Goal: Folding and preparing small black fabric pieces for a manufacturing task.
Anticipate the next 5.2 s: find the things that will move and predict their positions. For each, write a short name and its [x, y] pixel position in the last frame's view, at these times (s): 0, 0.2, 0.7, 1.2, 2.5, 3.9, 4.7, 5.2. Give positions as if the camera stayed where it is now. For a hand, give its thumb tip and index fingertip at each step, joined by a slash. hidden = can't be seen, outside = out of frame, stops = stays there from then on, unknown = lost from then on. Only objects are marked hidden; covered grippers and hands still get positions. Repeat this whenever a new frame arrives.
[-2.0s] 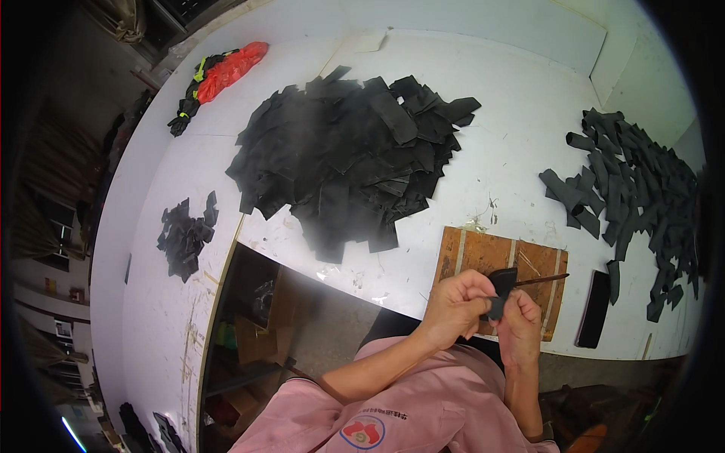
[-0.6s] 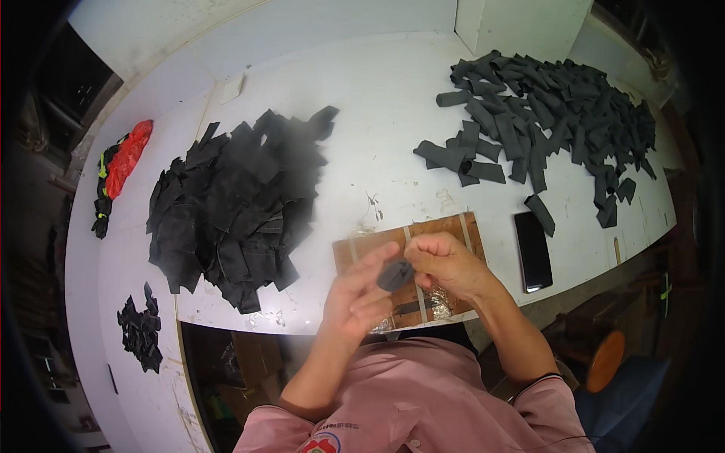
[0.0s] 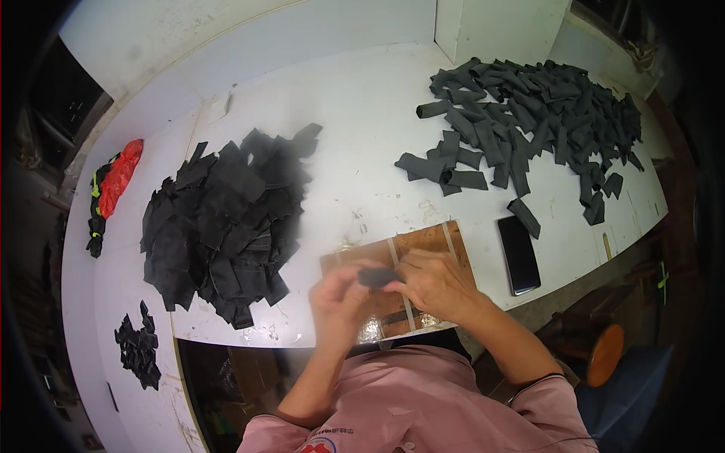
black fabric piece: [377, 277] [386, 280] [409, 268] [408, 266] hidden hidden hidden hidden
black fabric piece: hidden hidden hidden hidden [342, 255] [389, 313] [377, 320] [386, 344]
left hand: [367, 284]/[366, 273] [399, 287]/[400, 264] [419, 282]/[414, 270] [352, 268]/[362, 264] [334, 267]/[331, 262] [371, 326]/[370, 320] [369, 333]/[365, 310] [380, 348]/[393, 311]
right hand: [391, 296]/[402, 277] [393, 290]/[395, 271] [402, 289]/[396, 281] [403, 290]/[415, 281] [406, 292]/[406, 297] [410, 324]/[401, 315] [388, 319]/[387, 316] [396, 311]/[394, 318]

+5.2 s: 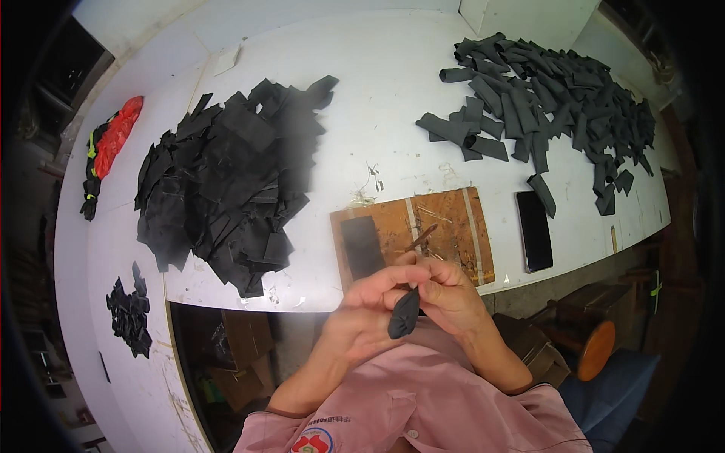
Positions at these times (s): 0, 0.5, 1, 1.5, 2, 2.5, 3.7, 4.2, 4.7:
black fabric piece: [404, 314] [407, 238] [419, 241] [442, 246] [399, 233] hidden hidden hidden hidden
black fabric piece: [362, 246] [362, 246] [362, 246] [362, 246] [362, 246] [361, 248] [409, 276] [396, 259] [391, 258]
left hand: [399, 318]/[416, 276] [372, 220]/[399, 198] [404, 244]/[406, 222] [438, 249]/[443, 234] [375, 215]/[391, 215] [343, 238]/[332, 229] [396, 290]/[395, 283] [398, 287]/[398, 283] [390, 283]/[392, 263]
right hand: [416, 277]/[413, 285] [425, 209]/[423, 229] [426, 241]/[430, 230] [426, 254]/[429, 250] [412, 257]/[430, 250] [499, 158]/[476, 170] [426, 292]/[428, 290] [403, 307]/[412, 287] [417, 275]/[418, 272]

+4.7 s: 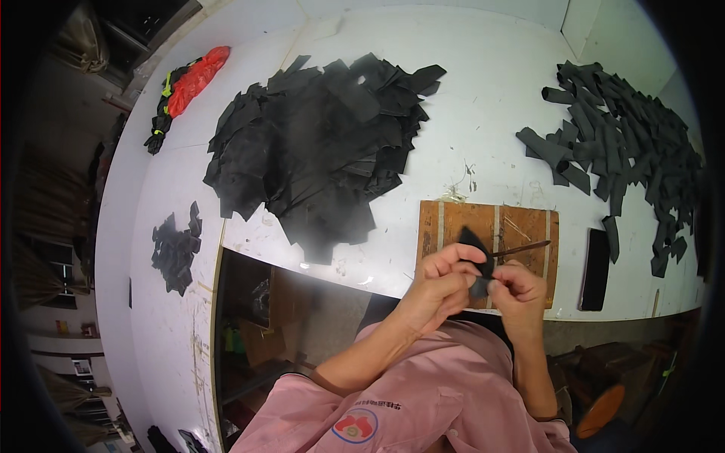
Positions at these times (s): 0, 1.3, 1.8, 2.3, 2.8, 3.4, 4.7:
black fabric piece: [476, 260] [503, 264] [489, 236] [519, 249] [514, 242] hidden hidden
left hand: [469, 284]/[477, 266] [487, 244]/[504, 234] [483, 242]/[487, 234] [533, 269]/[528, 256] [475, 219]/[487, 214] [338, 151]/[342, 139] [451, 267]/[448, 249]
right hand: [492, 283]/[494, 281] [510, 245]/[508, 259] [500, 266]/[522, 264] [503, 265]/[503, 261] [508, 263]/[521, 264] [554, 229]/[532, 243] [477, 290]/[475, 279]

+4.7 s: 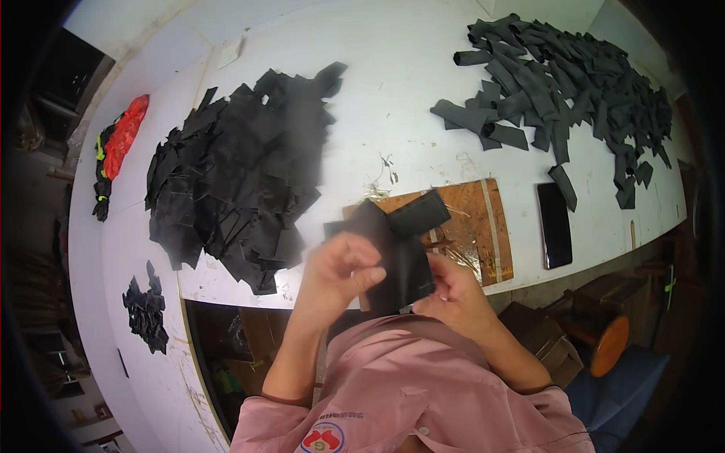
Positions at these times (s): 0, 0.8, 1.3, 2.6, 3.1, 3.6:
black fabric piece: [406, 275] [422, 276] [412, 276] [410, 276] [407, 277] [410, 299]
left hand: [382, 271]/[372, 254] [412, 291]/[401, 285] [399, 284]/[397, 279] [398, 275]/[395, 266] [402, 285]/[401, 267] [391, 317]/[403, 287]
right hand: [413, 290]/[410, 277] [415, 275]/[427, 277] [418, 290]/[432, 289] [423, 273]/[422, 265] [419, 276]/[418, 281] [420, 281]/[417, 290]

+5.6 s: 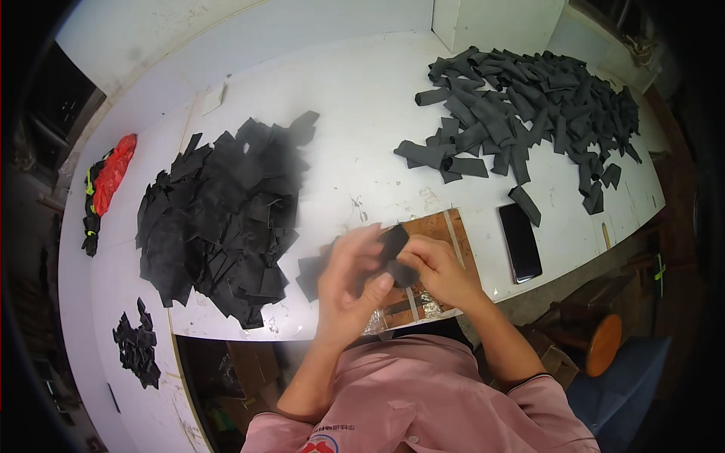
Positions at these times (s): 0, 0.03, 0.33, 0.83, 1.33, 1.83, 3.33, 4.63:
black fabric piece: [401, 273] [404, 270] [373, 267] [408, 264] [386, 265] [391, 269] hidden hidden
black fabric piece: [392, 240] [392, 240] [392, 240] [392, 240] [392, 240] [392, 240] [377, 210] [379, 289]
left hand: [392, 274]/[386, 247] [397, 274]/[393, 246] [367, 275]/[376, 264] [413, 273]/[410, 263] [368, 267]/[379, 256] [369, 265]/[377, 255] [367, 220]/[364, 216] [374, 312]/[368, 304]
right hand: [399, 262]/[406, 269] [404, 259]/[410, 264] [389, 283]/[413, 270] [400, 278]/[409, 276] [388, 284]/[405, 278] [393, 289]/[408, 274] [412, 319]/[411, 319] [394, 303]/[402, 299]

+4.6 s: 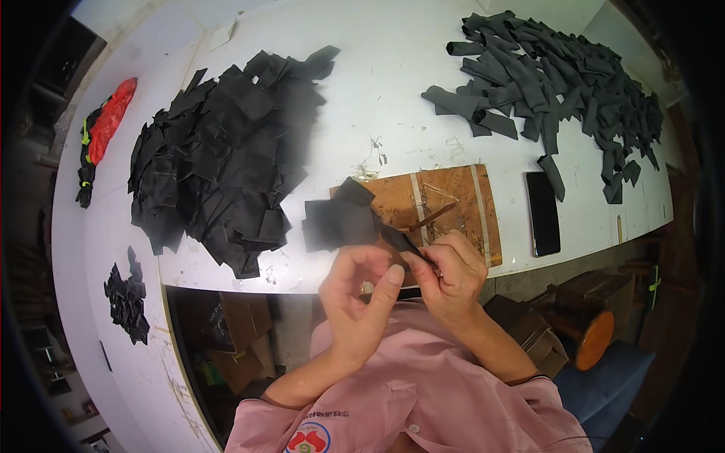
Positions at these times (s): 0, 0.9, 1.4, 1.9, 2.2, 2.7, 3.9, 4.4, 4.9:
black fabric piece: [401, 241] [396, 258] [396, 249] [411, 305] [431, 268] [416, 226] [445, 221] [526, 87] hidden
black fabric piece: [332, 224] [332, 224] [332, 224] [332, 224] [332, 224] [332, 224] [332, 224] [364, 230] [365, 225]
left hand: [395, 268]/[387, 257] [386, 252]/[387, 254] [373, 249]/[377, 237] [400, 317]/[428, 258] [421, 253]/[416, 234] [395, 209]/[415, 190] [444, 218]/[448, 201] [354, 207]/[355, 186] [345, 213]/[347, 205]
right hand: [414, 259]/[425, 255] [406, 263]/[408, 251] [402, 258]/[397, 265] [424, 266]/[423, 274] [443, 245]/[448, 245] [427, 206]/[430, 221] [427, 232]/[426, 218] [477, 139]/[458, 162] [409, 263]/[410, 258]

